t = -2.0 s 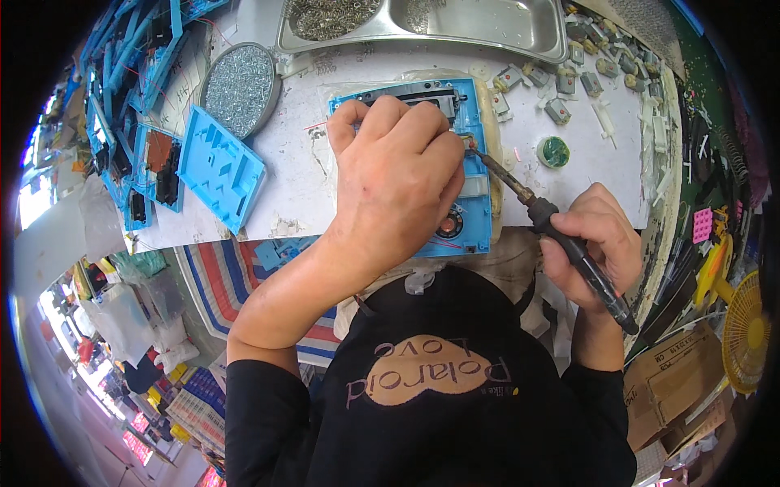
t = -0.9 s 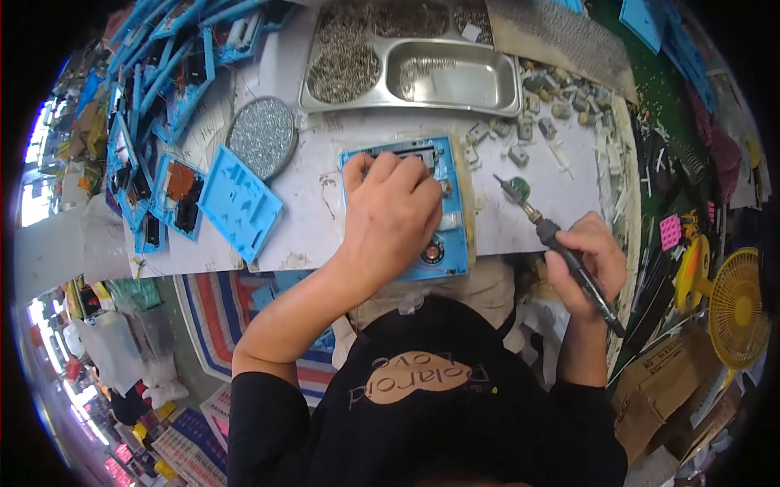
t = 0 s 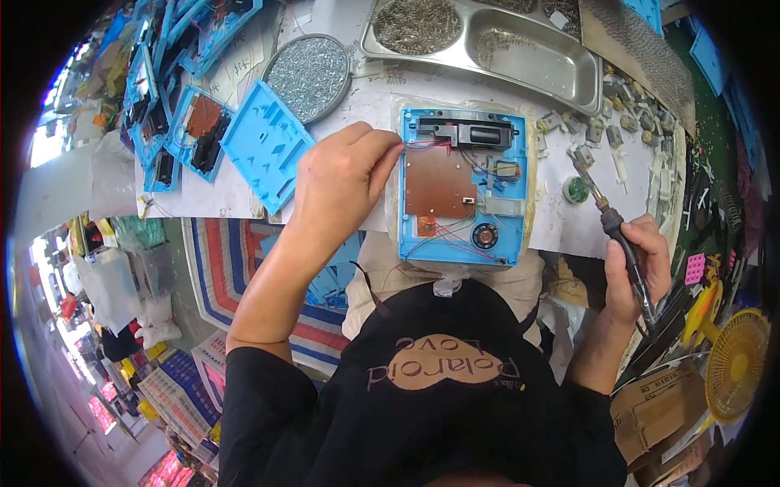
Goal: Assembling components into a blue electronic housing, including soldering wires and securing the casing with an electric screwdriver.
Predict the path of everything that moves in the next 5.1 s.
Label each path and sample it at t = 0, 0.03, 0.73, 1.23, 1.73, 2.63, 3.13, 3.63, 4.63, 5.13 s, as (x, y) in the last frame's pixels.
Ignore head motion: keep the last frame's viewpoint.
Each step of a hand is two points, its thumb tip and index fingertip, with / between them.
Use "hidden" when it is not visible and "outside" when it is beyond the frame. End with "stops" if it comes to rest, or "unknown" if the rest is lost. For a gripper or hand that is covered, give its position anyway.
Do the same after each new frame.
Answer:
black soldering iron: (617, 234) (616, 233) (577, 174) (513, 123) (523, 147) (577, 214) (545, 230) (540, 224) (545, 224) (539, 218)
thin red and purple wires: (420, 145) (420, 145) (468, 156) (473, 152) (477, 157) (471, 150) (470, 149) stops
left hand: (394, 151)/(394, 140) (395, 151)/(395, 139) (463, 167)/(461, 157) (468, 164)/(469, 151) (467, 167)/(464, 165) (466, 161)/(455, 158) (466, 158)/(454, 157) (464, 154)/(454, 154) stops
right hand: (608, 242)/(625, 226) (607, 242)/(624, 226) (549, 201)/(575, 157) (482, 155)/(489, 96) (496, 166)/(506, 125) (557, 228)/(581, 203) (531, 236)/(543, 219) (527, 233)/(535, 217) (535, 231)/(542, 215) (528, 224)/(535, 208)

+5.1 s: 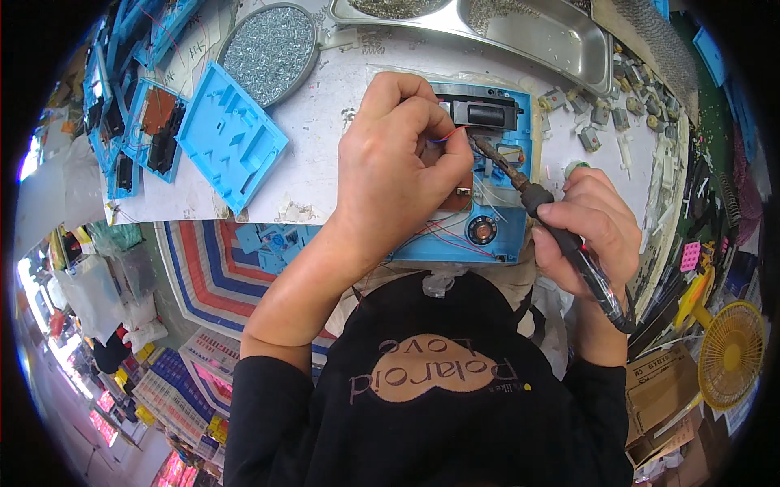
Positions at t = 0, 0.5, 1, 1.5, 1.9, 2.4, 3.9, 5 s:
black soldering iron: (548, 214) (551, 211) (568, 223) (578, 228) (595, 235) (608, 186) (565, 286) (595, 281)
thin red and purple wires: (458, 128) (454, 130) (455, 128) (451, 130) (432, 128) stops
left hand: (452, 134)/(443, 131) (454, 136)/(442, 130) (454, 136)/(443, 131) (456, 135)/(446, 132) (458, 155)/(450, 132) (484, 185)/(484, 177) (471, 215)/(485, 208) (467, 215)/(489, 207)
right hand: (534, 219)/(547, 205) (537, 220)/(552, 201) (550, 232)/(569, 208) (560, 238)/(583, 217) (582, 247)/(604, 226) (566, 224)/(607, 181) (553, 291)/(563, 274) (584, 292)/(601, 272)

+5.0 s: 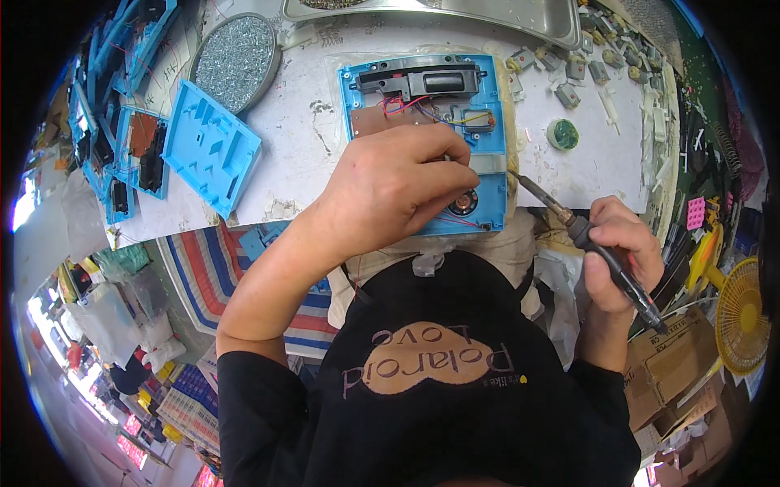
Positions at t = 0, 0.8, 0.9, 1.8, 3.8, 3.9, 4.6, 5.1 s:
black soldering iron: (591, 242) (588, 240) (589, 241) (556, 250) hidden hidden hidden hidden
left hand: (447, 189)/(466, 177) (441, 186)/(461, 175) (439, 187)/(460, 177) (444, 190)/(455, 179) (401, 189)/(418, 165) (401, 193)/(418, 171) (444, 155)/(463, 128) (442, 142)/(459, 113)
right hand: (582, 256)/(596, 231) (579, 260)/(593, 231) (579, 261)/(594, 232) (545, 257)/(554, 233) (694, 198)/(690, 177) (665, 193)/(666, 170) (490, 128)/(513, 129) (473, 119)/(491, 124)

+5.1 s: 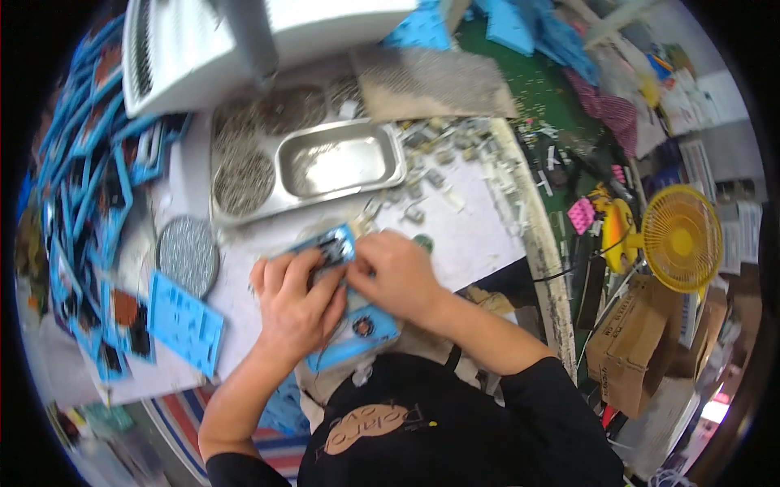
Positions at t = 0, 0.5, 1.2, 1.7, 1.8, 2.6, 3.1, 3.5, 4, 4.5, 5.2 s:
blue plastic housing cover: hidden (515, 23) outside (396, 184) (267, 240) (327, 293) stops
grey electric screwdriver: (249, 30) (249, 30) (249, 30) (249, 30) (249, 30) (249, 30) (249, 30) (249, 30) (249, 30) (249, 30) (313, 45)
left hand: (338, 292)/(339, 269) (339, 294)/(342, 276) (333, 294)/(340, 274) (353, 351)/(302, 266) (345, 335)/(293, 246) (313, 306)/(267, 261) (314, 322)/(278, 292) (322, 360)/(275, 289) (323, 374)/(273, 294) (255, 184)/(249, 177) (264, 164)/(249, 152)
right hand: (353, 267)/(367, 265) (476, 40)/(482, 43) (472, 2)/(481, 5) (450, 233)/(456, 211) (316, 308)/(323, 285) (374, 298)/(372, 248) (388, 301)/(354, 260) (395, 299)/(353, 261) (366, 308)/(336, 299) (362, 318)/(340, 306) outside

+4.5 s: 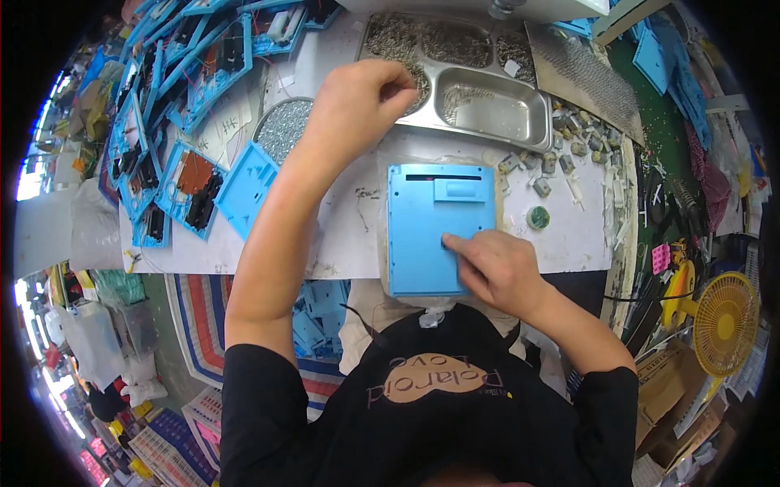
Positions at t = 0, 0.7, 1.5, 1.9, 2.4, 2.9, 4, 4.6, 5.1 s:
grey electric screwdriver: (505, 6) outside (496, 38) (556, 59) (545, 45) (510, 0) (510, 0) hidden hidden
left hand: (412, 92)/(405, 85) (431, 78)/(413, 62) (430, 117)/(425, 111) (442, 149)/(440, 144) (405, 136)/(391, 115) (302, 128)/(296, 124) (384, 186)/(375, 191) (392, 187)/(381, 187) (394, 186)/(376, 190)
right hand: (462, 262)/(450, 241) outside outside (539, 15)/outside (518, 29)/outside (316, 118)/(304, 109) (484, 168)/(484, 162) (509, 225)/(505, 213) (527, 224)/(517, 215)

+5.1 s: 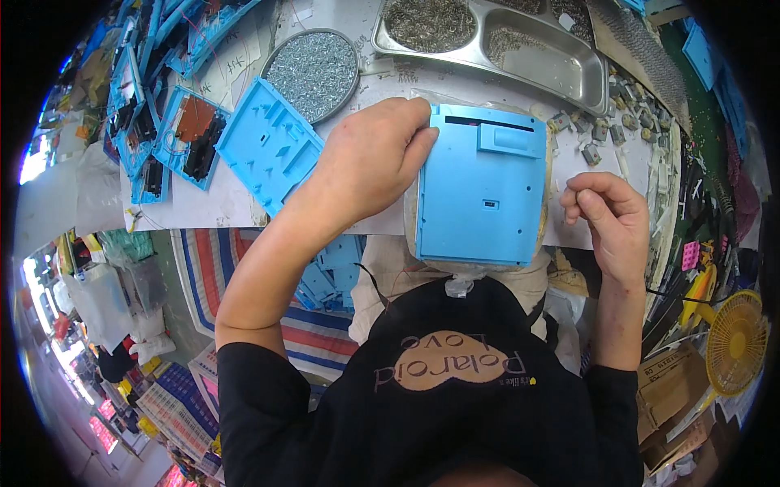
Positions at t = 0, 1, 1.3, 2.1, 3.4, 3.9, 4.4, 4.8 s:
grey electric screwdriver: hidden hidden hidden hidden (692, 56) (685, 291) (640, 354) (659, 326)
left hand: (431, 129)/(409, 132) (472, 177)/(453, 173) (497, 236)/(515, 228) (452, 167)/(459, 140) (326, 65)/(317, 62) (318, 43)/(302, 47) (487, 228)/(487, 220) (489, 227)/(497, 211)
right hand: (579, 194)/(568, 181) (552, 195)/(553, 169) (566, 210)/(565, 192) unknown

